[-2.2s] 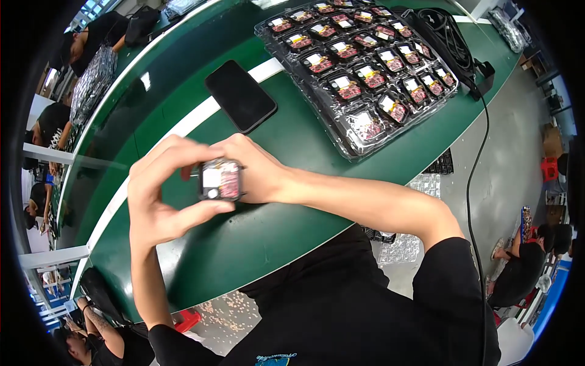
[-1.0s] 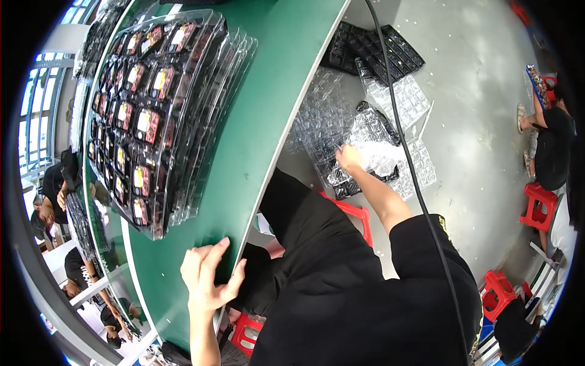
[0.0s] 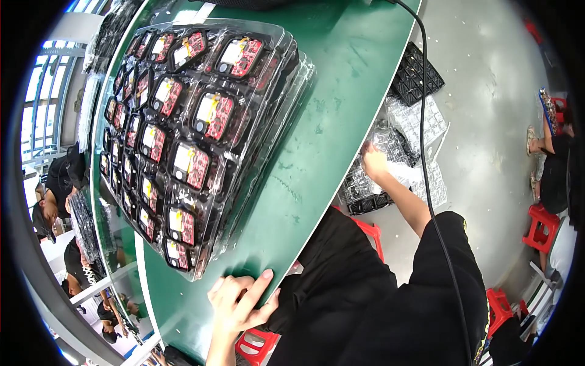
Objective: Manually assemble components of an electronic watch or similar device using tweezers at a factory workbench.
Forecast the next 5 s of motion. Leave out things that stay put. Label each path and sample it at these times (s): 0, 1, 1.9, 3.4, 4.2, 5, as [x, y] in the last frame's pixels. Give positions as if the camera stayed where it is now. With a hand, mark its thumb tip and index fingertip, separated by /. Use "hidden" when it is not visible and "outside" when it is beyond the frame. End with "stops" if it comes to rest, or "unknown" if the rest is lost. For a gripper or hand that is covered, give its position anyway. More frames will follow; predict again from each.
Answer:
clear plastic compartment tray: [382, 142] hidden [174, 122] [170, 117] stops
metal tweezers: hidden hidden [159, 221] [193, 279] [200, 288] [158, 265]
left hand: [272, 289]/[270, 273] [231, 307]/[226, 304] [233, 308]/[229, 306] [143, 296]/[141, 296] [149, 318]/[147, 316] [192, 298]/[160, 279]

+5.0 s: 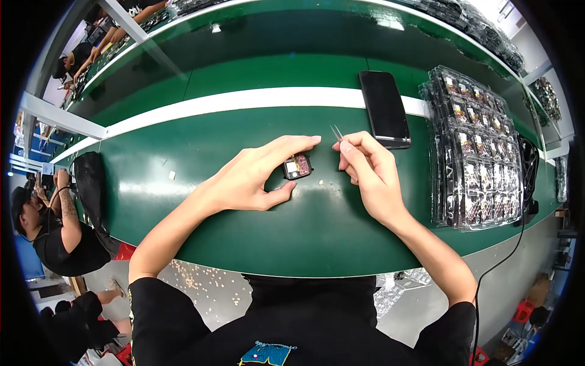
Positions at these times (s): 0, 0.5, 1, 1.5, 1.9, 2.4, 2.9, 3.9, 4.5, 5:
metal tweezers: [338, 135] [327, 153] [331, 157] [328, 175] [328, 177] [329, 174] [327, 174] [327, 180] [326, 181] [327, 185]
open black smartwatch case with red circuit board: [296, 167] [300, 167] [301, 174] [297, 174] [297, 174] [296, 172] [298, 172] [292, 178] stops
left hand: [292, 188]/[317, 140] [288, 186]/[301, 146] [291, 196]/[301, 159] [290, 196]/[299, 161] [290, 196]/[298, 161] [287, 195]/[297, 158] [287, 192]/[294, 158] [285, 202]/[295, 165] [286, 202]/[293, 168] [286, 203]/[293, 169]
right hand: [343, 146]/[337, 152] [331, 165]/[329, 152] [336, 167]/[333, 156] [330, 180]/[325, 171] [330, 177]/[324, 169] [330, 175]/[325, 167] [331, 177]/[323, 163] [330, 182]/[323, 174] stops

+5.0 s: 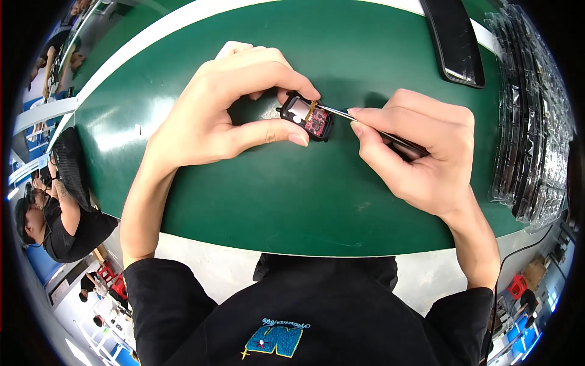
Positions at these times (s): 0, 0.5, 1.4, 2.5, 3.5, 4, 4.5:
metal tweezers: [366, 125] [389, 86] [352, 76] [365, 93] [378, 87] [383, 85] [391, 88]
right hand: [367, 125]/[356, 111] [382, 89]/[378, 74] [356, 84]/[353, 87] [348, 84]/[350, 67] [372, 88]/[370, 76] [379, 88]/[379, 77] [384, 89]/[383, 78]

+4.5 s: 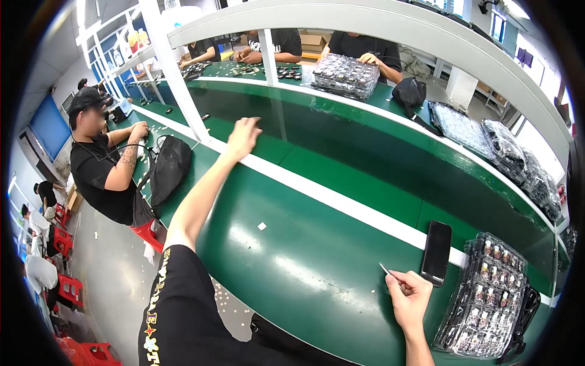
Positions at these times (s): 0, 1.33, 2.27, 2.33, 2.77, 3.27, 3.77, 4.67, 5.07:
metal tweezers: [392, 277] [381, 283] [379, 280] [378, 280] [379, 281] [377, 283] [377, 284] [389, 275] [390, 266]
open black smartwatch case with red circuit board: hidden [362, 271] [363, 270] [362, 270] [360, 272] [359, 273] [359, 274] [356, 274] [362, 250]
left hand: [256, 133]/[256, 122] [344, 285]/[364, 263] [342, 283]/[360, 260] [342, 283]/[360, 260] [341, 287]/[357, 260] [341, 289]/[358, 263] [342, 288]/[356, 266] [339, 285]/[360, 265] [354, 258]/[364, 237]
right hand: [389, 277]/[391, 272] [382, 284]/[382, 279] [380, 284]/[381, 272] [380, 284]/[380, 271] [378, 285]/[378, 275] [377, 287]/[376, 278] [377, 288]/[375, 279] [388, 277]/[388, 270] [388, 266]/[389, 259]

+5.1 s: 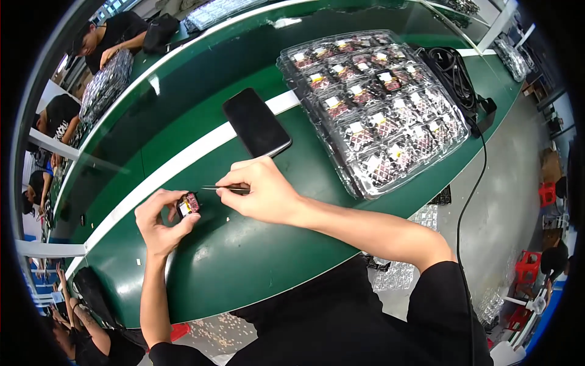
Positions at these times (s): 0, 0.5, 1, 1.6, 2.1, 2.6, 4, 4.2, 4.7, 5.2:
metal tweezers: [226, 188] [223, 192] [219, 197] [238, 186] [243, 189] [234, 184] [234, 208] stops
open black smartwatch case with red circuit board: [187, 206] [357, 58] stops
open black smartwatch case with red circuit board: [82, 220] [82, 220] [82, 220] [83, 218] [89, 193] [185, 212] [210, 221] stops
left hand: [196, 216]/[183, 194] [358, 71]/[362, 45] [333, 64]/[348, 46] [101, 194]/[95, 189] [100, 188]/[94, 178] [219, 231]/[204, 188] [217, 241]/[211, 208] [217, 240]/[210, 207] stops
right hand: [221, 191]/[217, 185] [223, 196]/[222, 196] [217, 200]/[214, 195] [236, 190]/[233, 183] [241, 193]/[239, 186] [236, 186]/[233, 181] [238, 209]/[229, 206] [237, 208]/[228, 205] [235, 207]/[228, 204] [240, 206]/[225, 200]

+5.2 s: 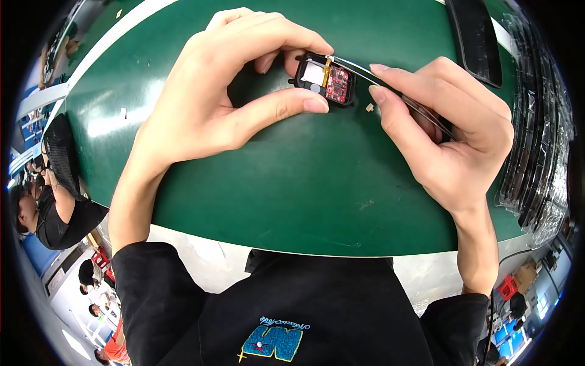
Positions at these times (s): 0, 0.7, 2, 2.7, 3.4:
metal tweezers: [382, 85] [378, 93] [376, 99] [390, 94] [374, 67]
open black smartwatch case with red circuit board: [325, 80] [316, 87] [315, 91] [313, 94] [282, 23]
left hand: [301, 114]/[321, 55] [282, 118]/[310, 59] [295, 118]/[313, 70] [290, 125]/[316, 72] [286, 61]/outside
right hand: [389, 95]/[380, 70] [385, 99]/[371, 81] [376, 105]/[369, 87] [391, 101]/[385, 82] [372, 70]/[364, 57]

